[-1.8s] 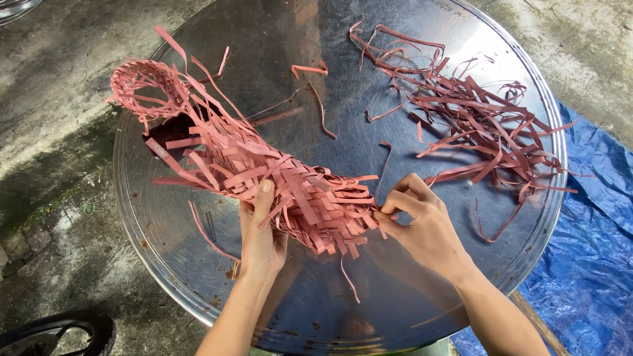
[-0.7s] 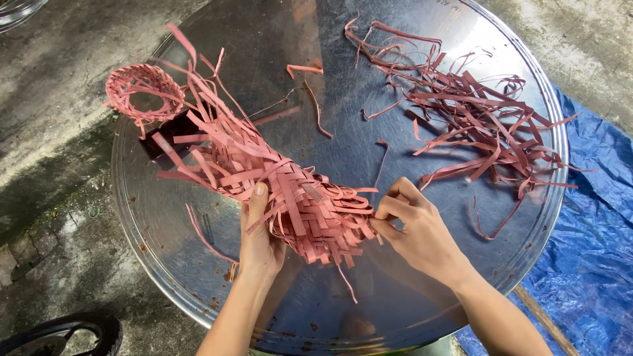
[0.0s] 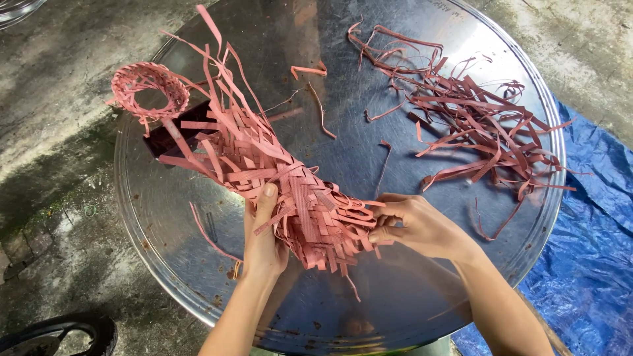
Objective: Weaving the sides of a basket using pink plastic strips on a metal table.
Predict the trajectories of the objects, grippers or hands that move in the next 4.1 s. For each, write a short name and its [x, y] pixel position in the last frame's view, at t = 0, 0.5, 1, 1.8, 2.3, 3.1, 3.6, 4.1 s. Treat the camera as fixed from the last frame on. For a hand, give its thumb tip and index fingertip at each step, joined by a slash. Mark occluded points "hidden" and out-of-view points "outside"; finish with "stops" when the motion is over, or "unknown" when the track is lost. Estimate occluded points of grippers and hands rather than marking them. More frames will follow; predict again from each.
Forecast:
partly woven pink basket: [284, 191] [277, 190] [275, 187] [274, 184] [255, 180] [287, 182] [325, 170] [331, 179]
left hand: [271, 186]/[253, 191] [259, 184]/[247, 196] [256, 176]/[246, 190] [256, 177]/[251, 183] [225, 183]/[248, 172] [243, 198]/[279, 163] [317, 212]/[365, 211] [336, 254]/[275, 167]
right hand: [370, 235]/[365, 225] [360, 235]/[373, 226] [379, 231]/[363, 218] [363, 221]/[363, 213] [369, 208]/[362, 198] [349, 232]/[334, 206] [388, 171]/[398, 187] [389, 183]/[375, 175]

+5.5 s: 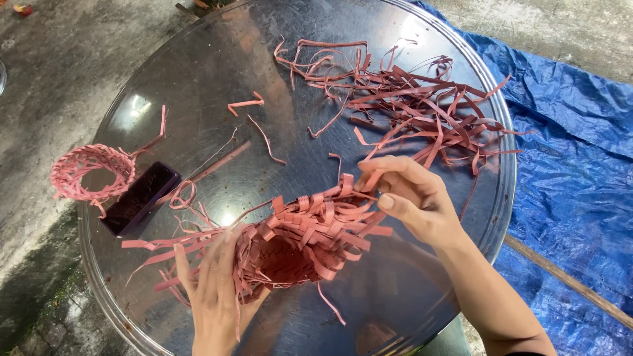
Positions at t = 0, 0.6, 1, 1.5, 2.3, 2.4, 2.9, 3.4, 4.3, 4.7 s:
left hand: [274, 272]/[232, 235] [244, 256]/[236, 233] [248, 258]/[247, 232] [249, 258]/[250, 236] [261, 264]/[262, 236] [261, 263]/[262, 237] [255, 255]/[251, 233] stops
right hand: [381, 201]/[367, 165] [367, 199]/[360, 187] [355, 204]/[352, 190] [366, 192]/[358, 182] [357, 194]/[373, 199] [358, 193]/[373, 199] [361, 199]/[368, 197] [363, 199]/[374, 202] [364, 203]/[362, 183] [363, 198]/[363, 184]

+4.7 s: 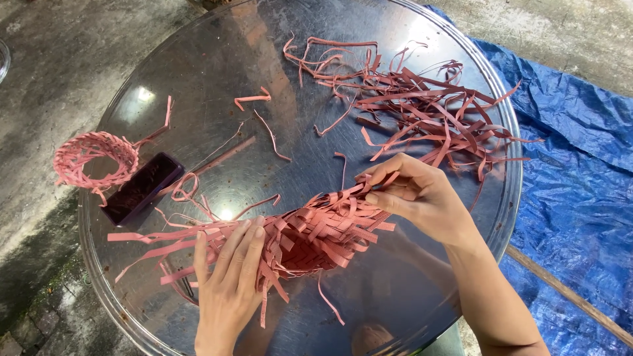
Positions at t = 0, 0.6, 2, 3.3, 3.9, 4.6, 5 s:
left hand: [263, 252]/[259, 229] [263, 254]/[259, 231] [230, 255]/[242, 229] [261, 255]/[252, 233] [260, 252]/[248, 231] [224, 256]/[237, 230] [279, 267]/[244, 231]
right hand: [371, 200]/[372, 186] [376, 200]/[370, 174] [383, 182]/[372, 174] [375, 181]/[383, 153] [381, 179]/[381, 157] [370, 195]/[364, 165] [384, 184]/[378, 164]

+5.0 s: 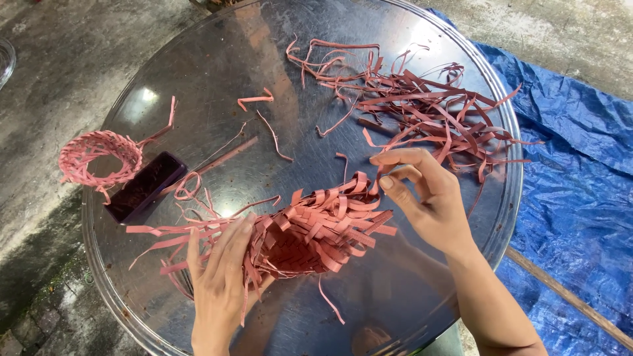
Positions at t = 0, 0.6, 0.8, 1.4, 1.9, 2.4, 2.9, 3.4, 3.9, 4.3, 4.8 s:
partly woven pink basket: [281, 240] [274, 236] [275, 237] [270, 247] [259, 271] [284, 260] [287, 262] [291, 263] stops
left hand: [281, 262]/[247, 226] [279, 263]/[248, 226] [280, 263]/[249, 224] [260, 302]/[216, 241] [231, 286]/[259, 237] [261, 256]/[283, 228] [256, 261]/[293, 239] [266, 265]/[288, 249] [273, 264]/[287, 247] [271, 260]/[286, 256] [273, 261]/[282, 262]
right hand: [384, 180]/[379, 161] [372, 191]/[372, 185] [371, 185]/[369, 180] [396, 171]/[395, 138] [400, 187]/[391, 138] [406, 159]/[378, 147] [376, 193]/[360, 181] [366, 182]/[355, 169] stops

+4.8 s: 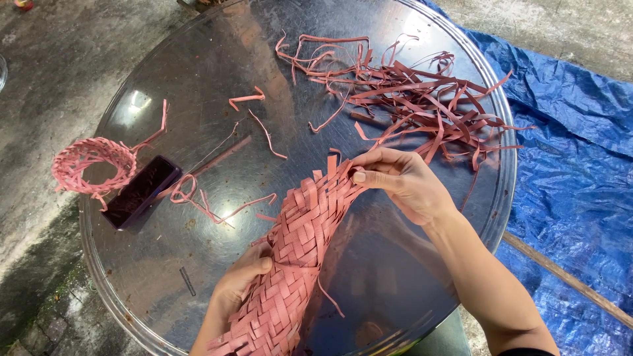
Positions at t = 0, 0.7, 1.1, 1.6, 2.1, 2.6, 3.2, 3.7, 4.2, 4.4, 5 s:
left hand: [273, 261]/[282, 261] [268, 260]/[286, 254] [254, 269]/[283, 241] [262, 266]/[273, 242] [259, 269]/[278, 244] [264, 274]/[270, 246] [260, 267]/[262, 245] [265, 266]/[260, 243] [258, 266]/[271, 242] [259, 268]/[266, 242] [262, 269]/[262, 244]
right hand: [358, 178]/[352, 164] [362, 171]/[350, 161] [376, 181]/[353, 163] [351, 187]/[344, 161] [348, 185]/[355, 166] [349, 185]/[358, 169] [348, 188]/[346, 164] [354, 184]/[351, 173] [354, 188]/[346, 165] [360, 184]/[347, 167] [347, 192]/[347, 175]

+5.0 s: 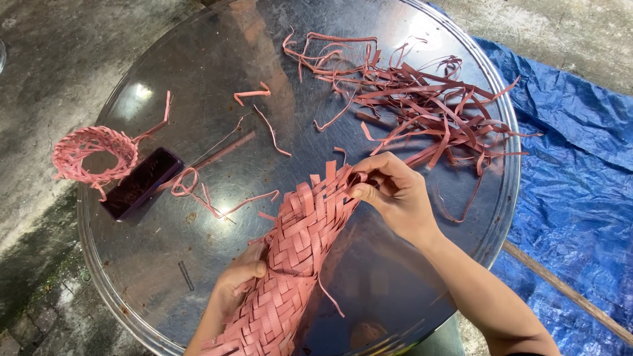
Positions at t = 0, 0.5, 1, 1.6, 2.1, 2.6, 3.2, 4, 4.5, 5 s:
partly woven pink basket: [292, 265] [284, 270] [291, 276] [284, 257] [246, 204] [271, 205] [258, 212] [255, 218] [279, 213] [276, 214]
left hand: [263, 266]/[262, 241] [255, 269]/[276, 239] [262, 277]/[280, 236] [258, 244]/[272, 210] [228, 221]/[227, 197] [182, 256]/[232, 195] [250, 239]/[266, 210] [264, 264]/[273, 205] [295, 235]/[285, 196] [289, 233]/[277, 202]
right hand: [355, 192]/[356, 175] [374, 184]/[356, 170] [374, 196]/[368, 188] [386, 182]/[363, 147] [313, 240]/[303, 186] [330, 257]/[306, 201] [321, 250]/[290, 235] [292, 219]/[287, 209] [312, 235]/[310, 214] [306, 237]/[310, 213]

